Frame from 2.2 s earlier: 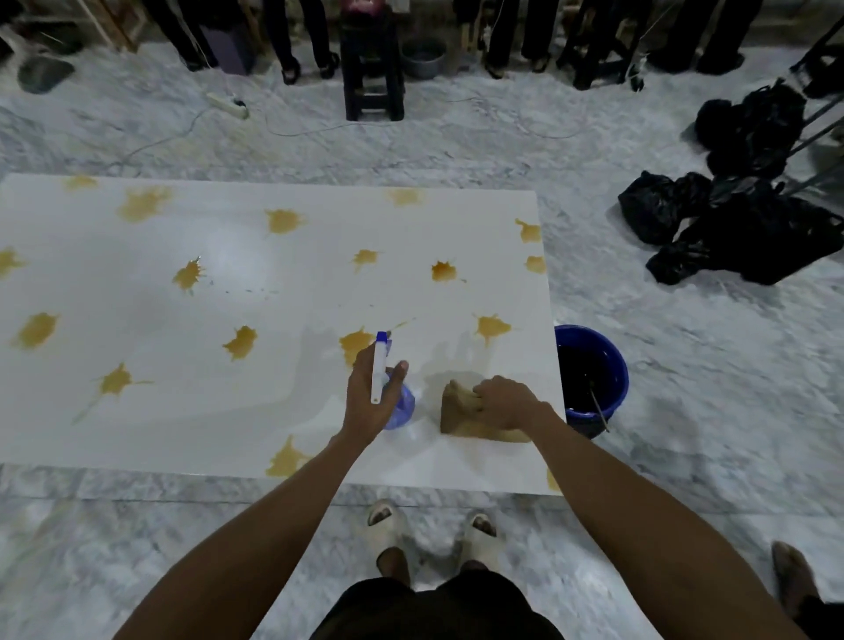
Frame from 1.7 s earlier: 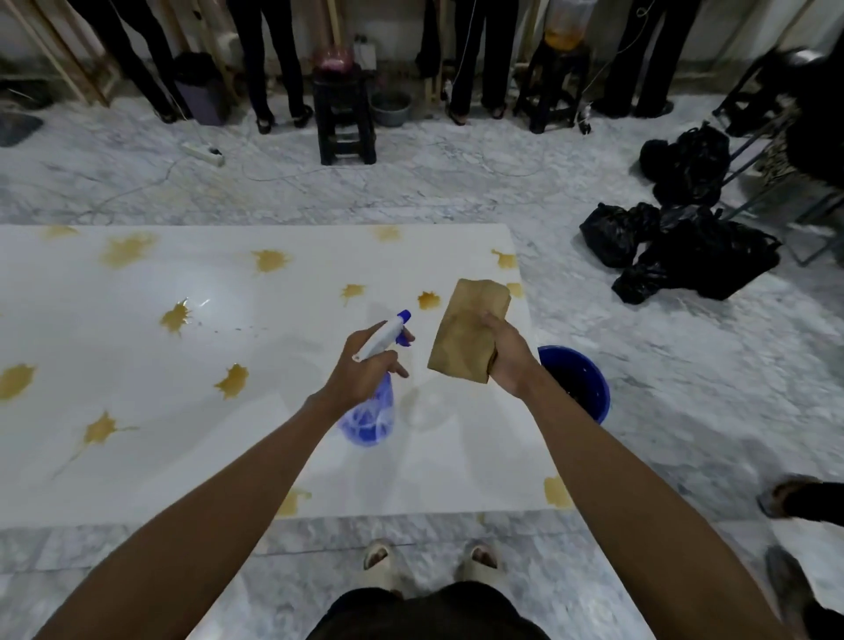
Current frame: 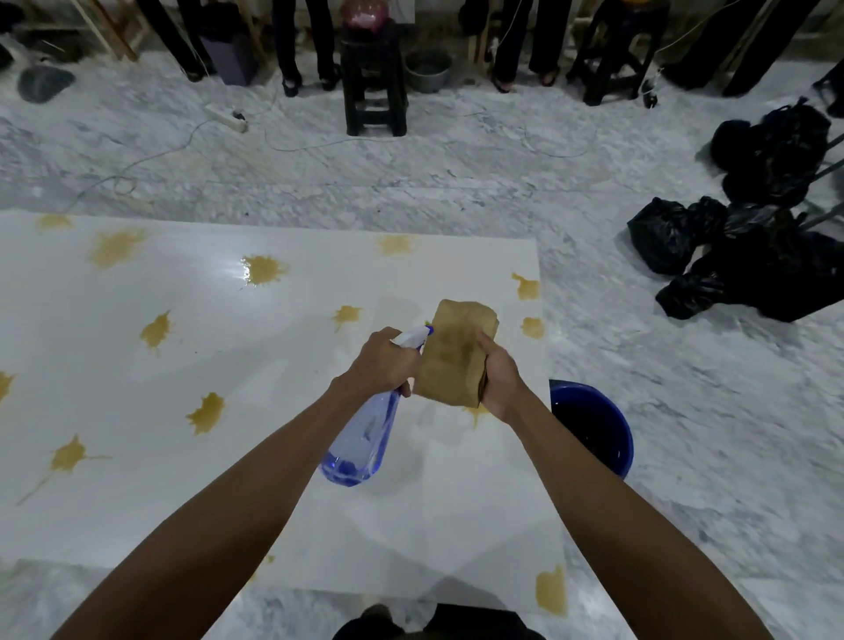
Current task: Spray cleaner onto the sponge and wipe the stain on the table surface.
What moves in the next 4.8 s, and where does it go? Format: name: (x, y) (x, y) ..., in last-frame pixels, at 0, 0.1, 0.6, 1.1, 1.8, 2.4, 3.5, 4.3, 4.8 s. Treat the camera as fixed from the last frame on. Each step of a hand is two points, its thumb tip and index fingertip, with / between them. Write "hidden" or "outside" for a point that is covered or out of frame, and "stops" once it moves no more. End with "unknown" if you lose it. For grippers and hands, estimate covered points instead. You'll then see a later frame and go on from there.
blue spray bottle: (371, 420) (371, 418) (376, 386) (373, 469) (340, 487) (332, 412) outside (215, 408) (216, 414)
tan sponge cloth: (456, 352) (458, 375) (455, 295) (466, 392) (489, 393) (432, 303) (278, 498) (342, 313) (356, 298)
left hand: (422, 351)/(413, 368) (417, 345)/(414, 364) (397, 323)/(403, 331) (406, 394)/(404, 416) (381, 403)/(380, 425) (355, 356)/(361, 362) (176, 578)/(173, 596) (242, 336)/(248, 351) (238, 354)/(247, 363)
right hand: (474, 333)/(446, 342) (467, 347)/(448, 357) (440, 313)/(440, 291) (446, 415)/(448, 380) (494, 384)/(491, 373) (412, 320)/(415, 295) (294, 490)/(278, 464) (332, 303)/(339, 309) (336, 315)/(342, 290)

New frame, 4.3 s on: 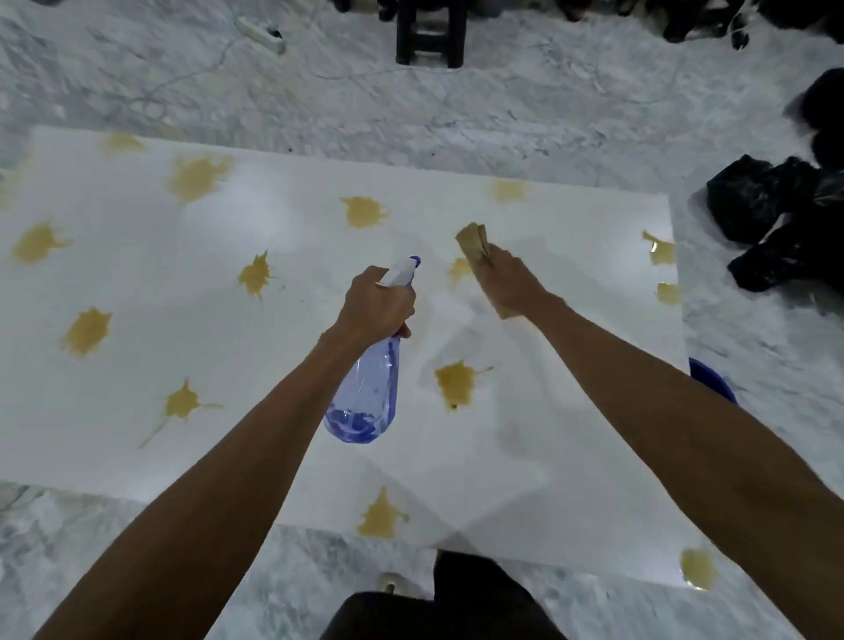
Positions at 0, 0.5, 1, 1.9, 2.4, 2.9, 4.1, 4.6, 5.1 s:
blue spray bottle: (371, 367) (359, 371) (302, 570) (297, 410) (261, 344) (257, 301) (196, 503) (142, 551) (37, 506)
tan sponge cloth: (487, 268) (475, 251) (444, 469) (387, 299) (345, 266) (358, 162) (320, 434) (288, 452) (189, 379)
left hand: (404, 289)/(402, 306) (386, 309)/(387, 318) (351, 496)/(353, 500) (336, 327)/(340, 343) (303, 279)/(299, 286) (288, 245)/(291, 258) (237, 438)/(235, 437) (195, 458)/(200, 475) (86, 413)/(96, 424)
right hand: (480, 256)/(479, 263) (450, 269)/(456, 241) (419, 496)/(421, 454) (414, 277)/(385, 280) (363, 245)/(340, 250) (357, 166)/(366, 172) (284, 460)/(288, 423) (310, 432)/(294, 428) (209, 365)/(195, 353)

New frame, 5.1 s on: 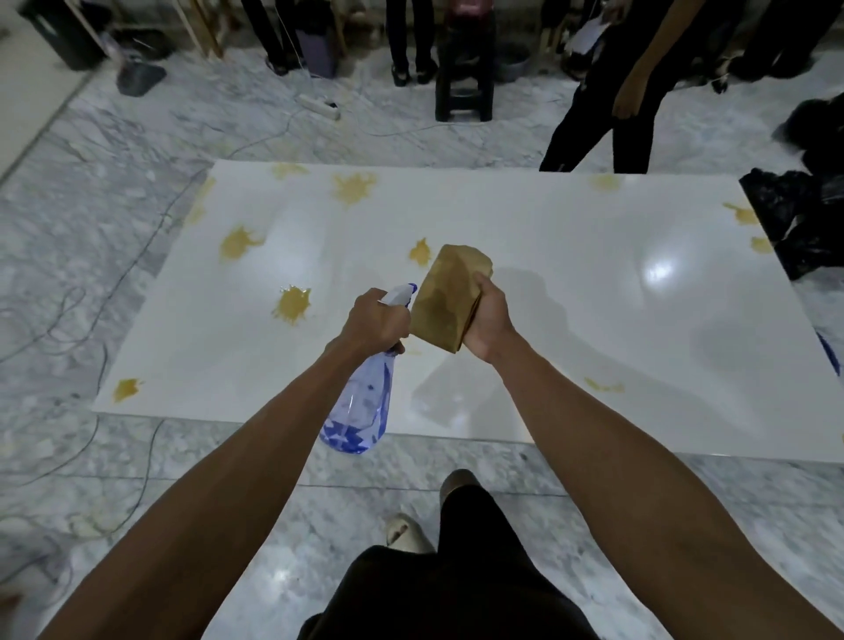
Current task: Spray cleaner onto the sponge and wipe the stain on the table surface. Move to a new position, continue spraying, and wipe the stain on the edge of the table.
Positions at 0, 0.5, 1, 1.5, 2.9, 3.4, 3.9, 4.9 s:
blue spray bottle: (365, 385) (352, 297) (347, 253) (312, 297) (194, 313) (223, 238) (215, 258) (74, 406)
tan sponge cloth: (448, 297) (414, 237) (416, 190) (405, 258) (281, 236) (319, 189) (341, 206) (212, 347)
left hand: (407, 307)/(402, 322) (386, 237)/(382, 247) (372, 194)/(366, 217) (336, 245)/(337, 259) (235, 239)/(232, 260) (251, 186)/(250, 199) (238, 216)/(245, 228) (114, 344)/(130, 347)
right hand: (475, 278)/(447, 279) (427, 210)/(409, 225) (418, 169)/(412, 188) (387, 270)/(392, 251) (297, 215)/(278, 220) (311, 174)/(316, 190) (323, 222)/(331, 204) (222, 325)/(225, 330)

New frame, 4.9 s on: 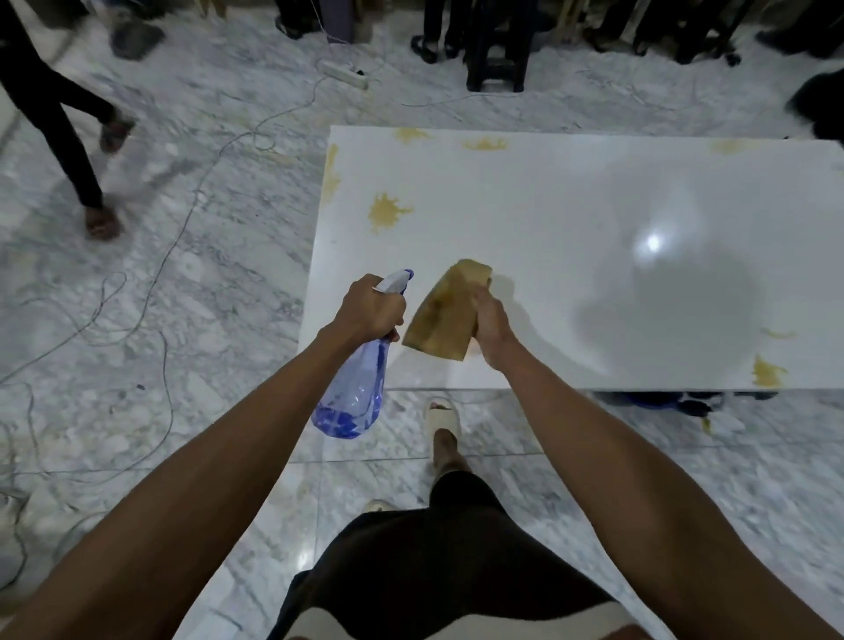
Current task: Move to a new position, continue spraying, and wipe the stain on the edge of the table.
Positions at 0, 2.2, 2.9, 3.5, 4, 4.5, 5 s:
blue spray bottle: (356, 371) (275, 316) (208, 358) (228, 289) (238, 304) (216, 384) (164, 309)
tan sponge cloth: (447, 310) (389, 283) (335, 274) (366, 183) (369, 267) (340, 302) (289, 210)
left hand: (394, 306)/(398, 310) (304, 253)/(308, 262) (257, 272)/(257, 287) (265, 211)/(267, 226) (272, 239)/(277, 250) (258, 307)/(261, 318) (208, 212)/(211, 227)
right hand: (470, 285)/(452, 293) (373, 300)/(374, 274) (360, 255)/(339, 257) (366, 186)/(374, 189) (349, 284)/(352, 259) (332, 309)/(338, 310) (314, 187)/(286, 189)

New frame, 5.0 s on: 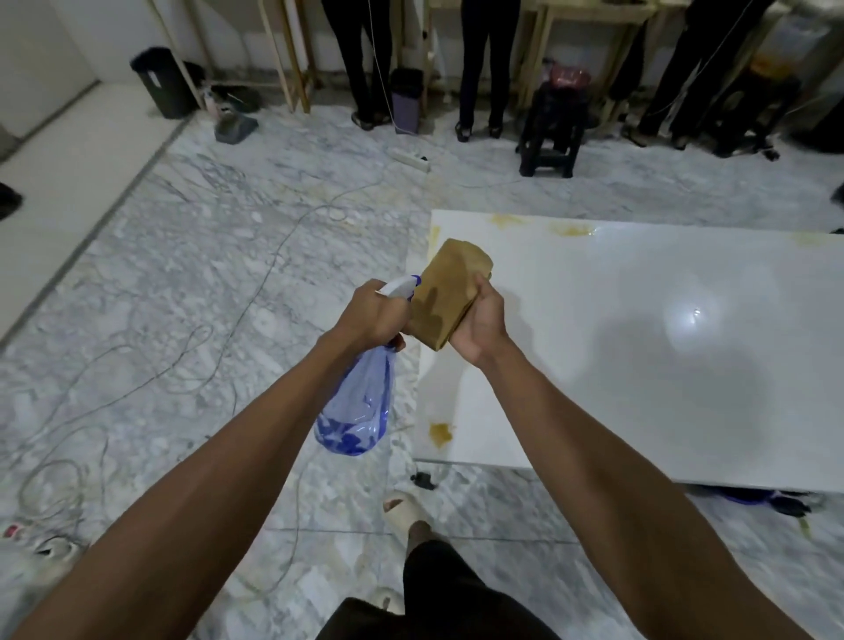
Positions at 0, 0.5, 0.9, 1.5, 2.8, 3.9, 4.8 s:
blue spray bottle: (360, 384) (358, 292) (362, 248) (365, 275) (315, 432) outside (274, 317)
tan sponge cloth: (447, 293) (425, 235) (450, 214) (450, 212) (442, 352) (431, 513) (383, 249)
left hand: (407, 298)/(408, 312) (397, 224)/(393, 241) (390, 202)/(391, 205) (392, 237)/(388, 252) (356, 375)/(358, 386) (353, 542)/(361, 557) (339, 243)/(326, 266)
right hand: (477, 275)/(444, 274) (446, 220)/(421, 224) (450, 190)/(448, 210) (432, 216)/(442, 210) (421, 366)/(428, 347) (463, 489)/(422, 489) (415, 224)/(382, 231)

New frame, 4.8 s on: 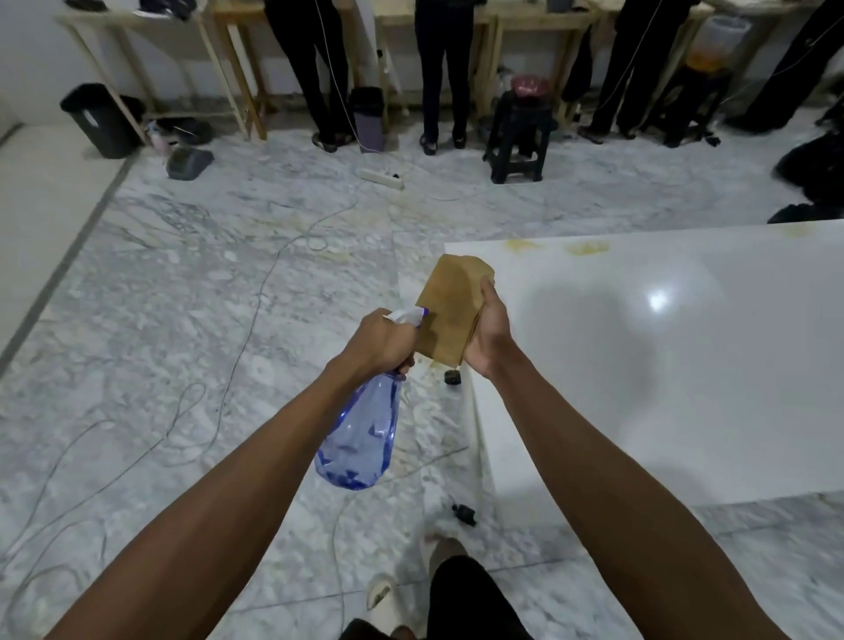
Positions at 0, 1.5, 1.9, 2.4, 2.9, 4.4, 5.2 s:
blue spray bottle: (364, 413) (382, 337) (378, 362) (384, 428) (394, 493) (405, 535) (553, 550)
tan sponge cloth: (451, 309) (468, 260) (472, 285) (485, 344) (502, 408) (498, 446) (487, 417)
left hand: (421, 318)/(412, 345) (398, 291)/(399, 299) (396, 316)/(393, 319) (407, 372)/(400, 379) (420, 430)/(417, 434) (438, 460)/(443, 471) (506, 458)/(522, 470)
right hand: (486, 280)/(445, 289) (443, 250)/(463, 230) (449, 277)/(467, 253) (461, 333)/(480, 307) (477, 394)/(496, 364) (504, 427)/(488, 428) (489, 389)/(469, 409)

